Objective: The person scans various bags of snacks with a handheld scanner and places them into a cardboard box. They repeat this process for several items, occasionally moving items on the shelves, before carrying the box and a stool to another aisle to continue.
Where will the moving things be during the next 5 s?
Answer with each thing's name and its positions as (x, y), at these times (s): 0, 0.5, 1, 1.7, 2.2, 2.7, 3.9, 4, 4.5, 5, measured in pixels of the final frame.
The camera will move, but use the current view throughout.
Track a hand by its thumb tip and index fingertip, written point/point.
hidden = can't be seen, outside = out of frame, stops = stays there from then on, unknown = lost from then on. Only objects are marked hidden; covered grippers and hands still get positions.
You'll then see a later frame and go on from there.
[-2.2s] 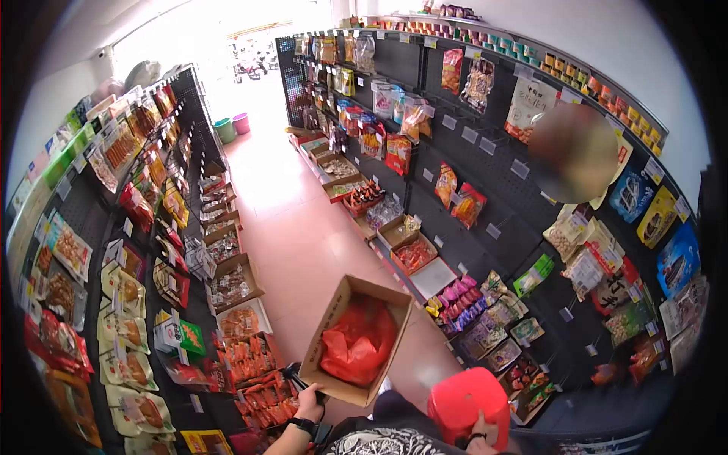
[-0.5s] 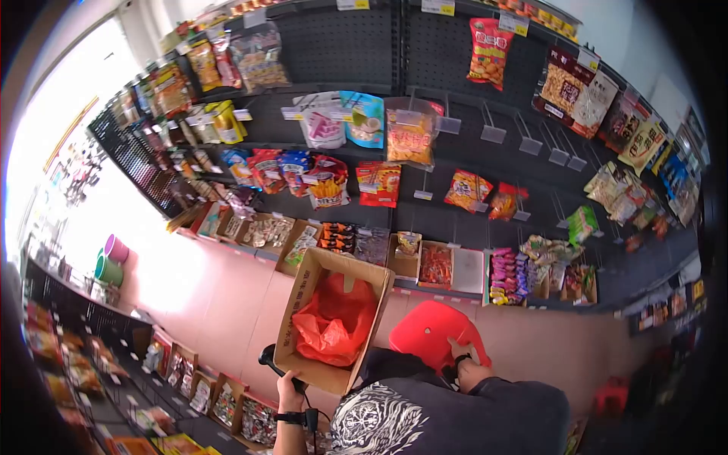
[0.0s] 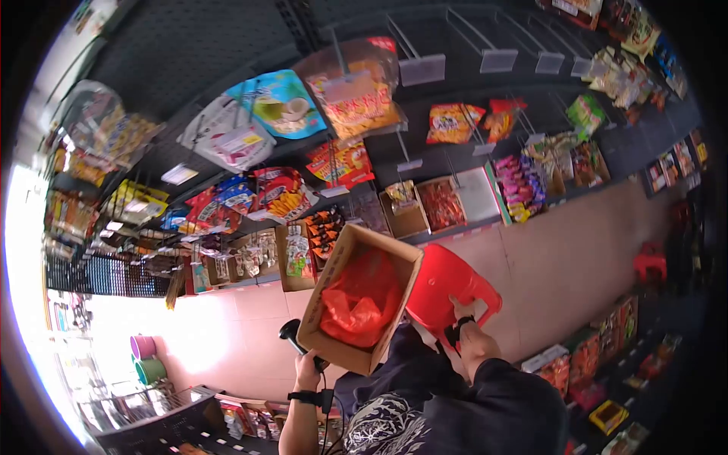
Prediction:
cardboard box: (361, 298) (424, 275) (443, 281) (441, 283) stops
red plastic bag: (361, 299) (420, 277) (438, 279) (434, 285) (460, 268) (452, 270) (433, 283) (434, 283) (435, 290) (435, 290)
red plastic stool: (450, 291) (433, 278) (417, 266) stops
black handheld barcode scanner: (295, 336) (355, 282) (374, 287) (377, 289) (378, 286) (378, 286) (357, 274) (362, 273) (341, 290) (358, 299)
left hand: (318, 349)/(317, 344) (369, 303)/(369, 300) (393, 306)/(391, 304) (393, 306)/(391, 304) (397, 304)/(394, 301) (395, 302)/(392, 303) (374, 297)/(370, 294) (378, 296)/(372, 294) (349, 324)/(341, 318) (303, 263)/(307, 250)
right hand: (451, 297)/(476, 296) (452, 298)/(465, 297) (482, 286)/(486, 282) (460, 284)/(459, 284) (460, 291)/(475, 282) (422, 301)/(423, 293) (499, 256)/(500, 253) (496, 257)/(499, 250) (424, 303)/(432, 283) (337, 311)/(342, 293)

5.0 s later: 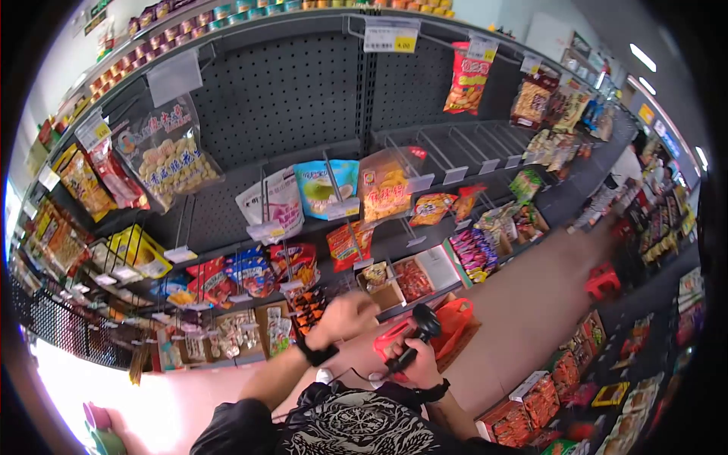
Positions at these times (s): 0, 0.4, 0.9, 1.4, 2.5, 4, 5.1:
black handheld barcode scanner: (420, 330) (429, 390) (448, 360) (485, 338) (453, 375) (494, 386) (476, 365)
clear bag of mala guoba crisps: (386, 188) (387, 183) (397, 201) (413, 225) (364, 329) (456, 324) (439, 333)
left hand: (378, 309)/(374, 302) (380, 212)/(370, 214) (382, 232)/(377, 224) (394, 254)/(389, 242) (388, 337)/(392, 345) (450, 333)/(446, 332) (385, 197)/(352, 189)
right hand: (406, 343)/(403, 331) (404, 400)/(404, 391) (426, 373)/(428, 369) (476, 355)/(471, 347) (459, 394)/(453, 383) (490, 407)/(486, 381) (463, 383)/(462, 376)

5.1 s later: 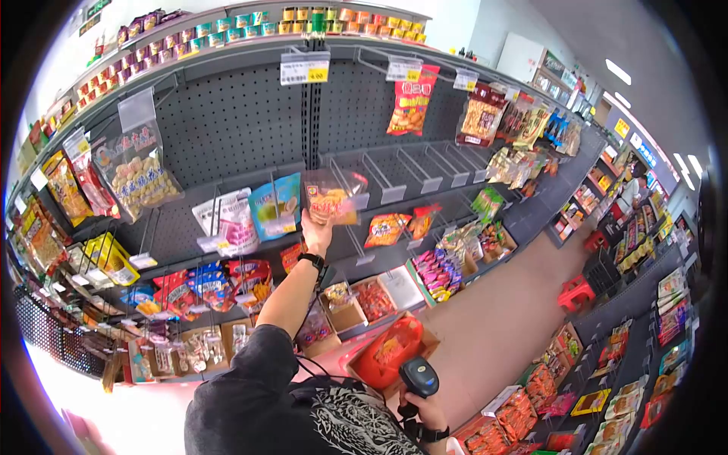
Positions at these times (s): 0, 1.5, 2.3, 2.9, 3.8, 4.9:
black handheld barcode scanner: (419, 379) (391, 381) (387, 402) (395, 400) (407, 409) (443, 418)
clear bag of mala guoba crisps: (331, 199) (352, 300) (280, 366) (295, 365) (319, 351) (395, 346)
left hand: (332, 217)/(302, 209) (330, 303)/(337, 300) (300, 353)/(309, 363) (318, 348)/(326, 360) (315, 344)/(327, 344) (383, 354)/(379, 353)
right hand: (406, 395)/(405, 389) (375, 400)/(382, 384) (389, 420)/(383, 398) (397, 417)/(391, 397) (407, 425)/(402, 403) (434, 434)/(436, 423)

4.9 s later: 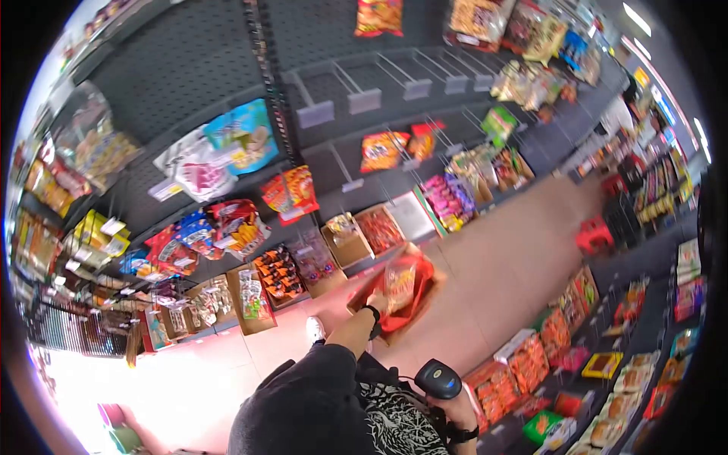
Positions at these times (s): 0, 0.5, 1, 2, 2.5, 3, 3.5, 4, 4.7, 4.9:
black handheld barcode scanner: (438, 380) (379, 345) (293, 323) (315, 327) (277, 332) (283, 331) (338, 364) (360, 346) (289, 325) (301, 337)
blue coconut snack pouch: (242, 136) (242, 136) (249, 140) (286, 232) (232, 250) (237, 250) (357, 282) (402, 284) stops
white and purple snack pouch: (196, 165) (196, 165) (196, 165) (196, 165) (196, 165) (196, 165) (196, 165) (196, 165) (196, 167) (194, 199)
left hand: (385, 292)/(381, 291) (255, 194)/(243, 188) (237, 162)/(238, 160) (249, 231)/(257, 227) (236, 244)/(244, 258) (245, 245)/(250, 258) (344, 288)/(345, 287) (316, 240)/(320, 238) (188, 189)/(195, 187) (175, 209)/(184, 212)
right hand: (426, 398)/(430, 384) (372, 366)/(375, 357) (280, 344)/(292, 322) (298, 342)/(305, 338) (267, 353)/(276, 330) (270, 352)/(281, 333) (318, 382)/(330, 366) (345, 360)/(348, 353) (283, 352)/(294, 315) (297, 360)/(306, 325)

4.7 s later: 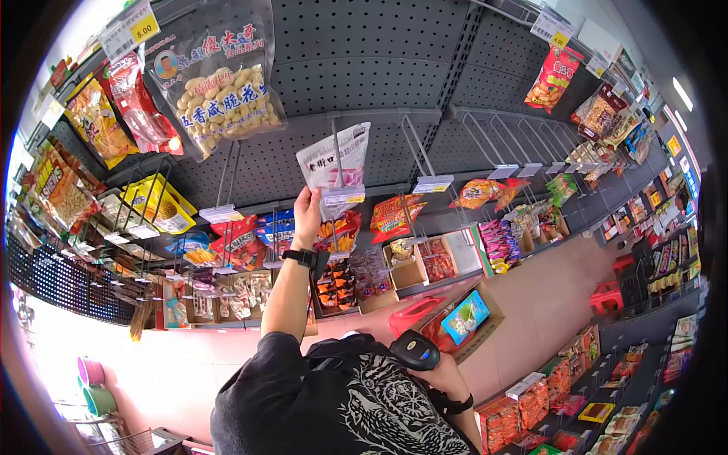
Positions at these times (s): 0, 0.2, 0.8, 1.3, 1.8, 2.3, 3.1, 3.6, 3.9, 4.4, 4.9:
black handheld barcode scanner: (415, 351) (422, 363) (474, 391) (465, 416) (428, 414) (393, 422) (334, 418) (415, 390) (417, 406) (399, 399) (404, 400)
white and purple snack pouch: (336, 168) (336, 206) (365, 272) (316, 446) (292, 410) (279, 394) (238, 383) (335, 258) (343, 236) (354, 231) (355, 233)
left hand: (317, 189)/(324, 189) (304, 210)/(312, 216) (333, 272)/(334, 273) (319, 418)/(329, 417) (301, 385)/(316, 383) (285, 368)/(296, 368) (224, 358)/(236, 359) (296, 252)/(300, 257) (297, 234)/(306, 238) (308, 230)/(319, 234) (309, 232)/(321, 236)
right hand: (408, 377)/(417, 342) (418, 384)/(426, 352) (469, 411)/(468, 392) (469, 435)/(460, 418) (434, 431)/(424, 412) (405, 435)/(391, 418) (349, 436)/(331, 412) (395, 405)/(397, 391) (399, 416)/(402, 402) (383, 411)/(385, 396) (388, 413)/(389, 398)

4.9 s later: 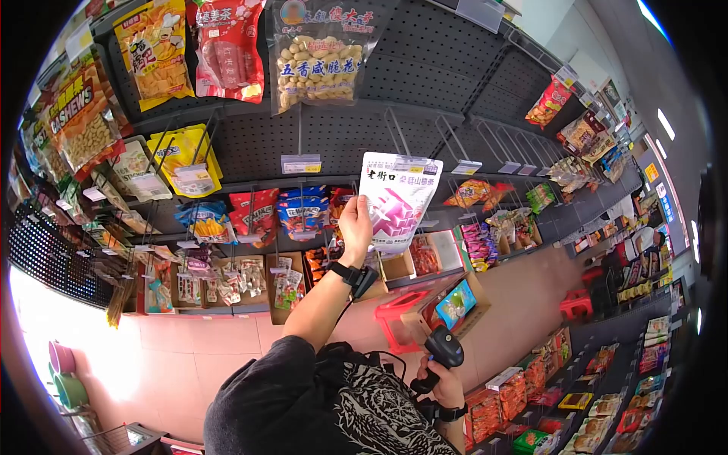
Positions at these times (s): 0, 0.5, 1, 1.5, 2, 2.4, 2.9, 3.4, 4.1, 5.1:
black handheld barcode scanner: (442, 350) (445, 351) (443, 350) (443, 352) (461, 353) (489, 350) (509, 386) (504, 390) (487, 309) (482, 306)
blue coconut snack pouch: (456, 304) (456, 304) (456, 304) (456, 304) (456, 304) (456, 304) (459, 303) (455, 308) (450, 307) (376, 236)
white and purple snack pouch: (397, 202) (397, 207) (396, 204) (386, 188) (374, 150) stops
left hand: (362, 196)/(367, 203) (362, 200)/(369, 209) (361, 198)/(368, 206) (353, 182)/(357, 186) (339, 173)/(335, 170) (385, 317)/(381, 318) (459, 313)/(452, 304) (452, 314)/(447, 307) (467, 317)/(469, 311) (386, 286)/(394, 259)
right hand: (430, 364)/(427, 352) (431, 366)/(430, 354) (430, 365)/(428, 353) (430, 365)/(428, 354) (448, 365)/(447, 356) (482, 361)/(478, 358) (504, 391)/(500, 389) (500, 394)/(496, 392) (472, 323)/(474, 316) (476, 322)/(475, 318)

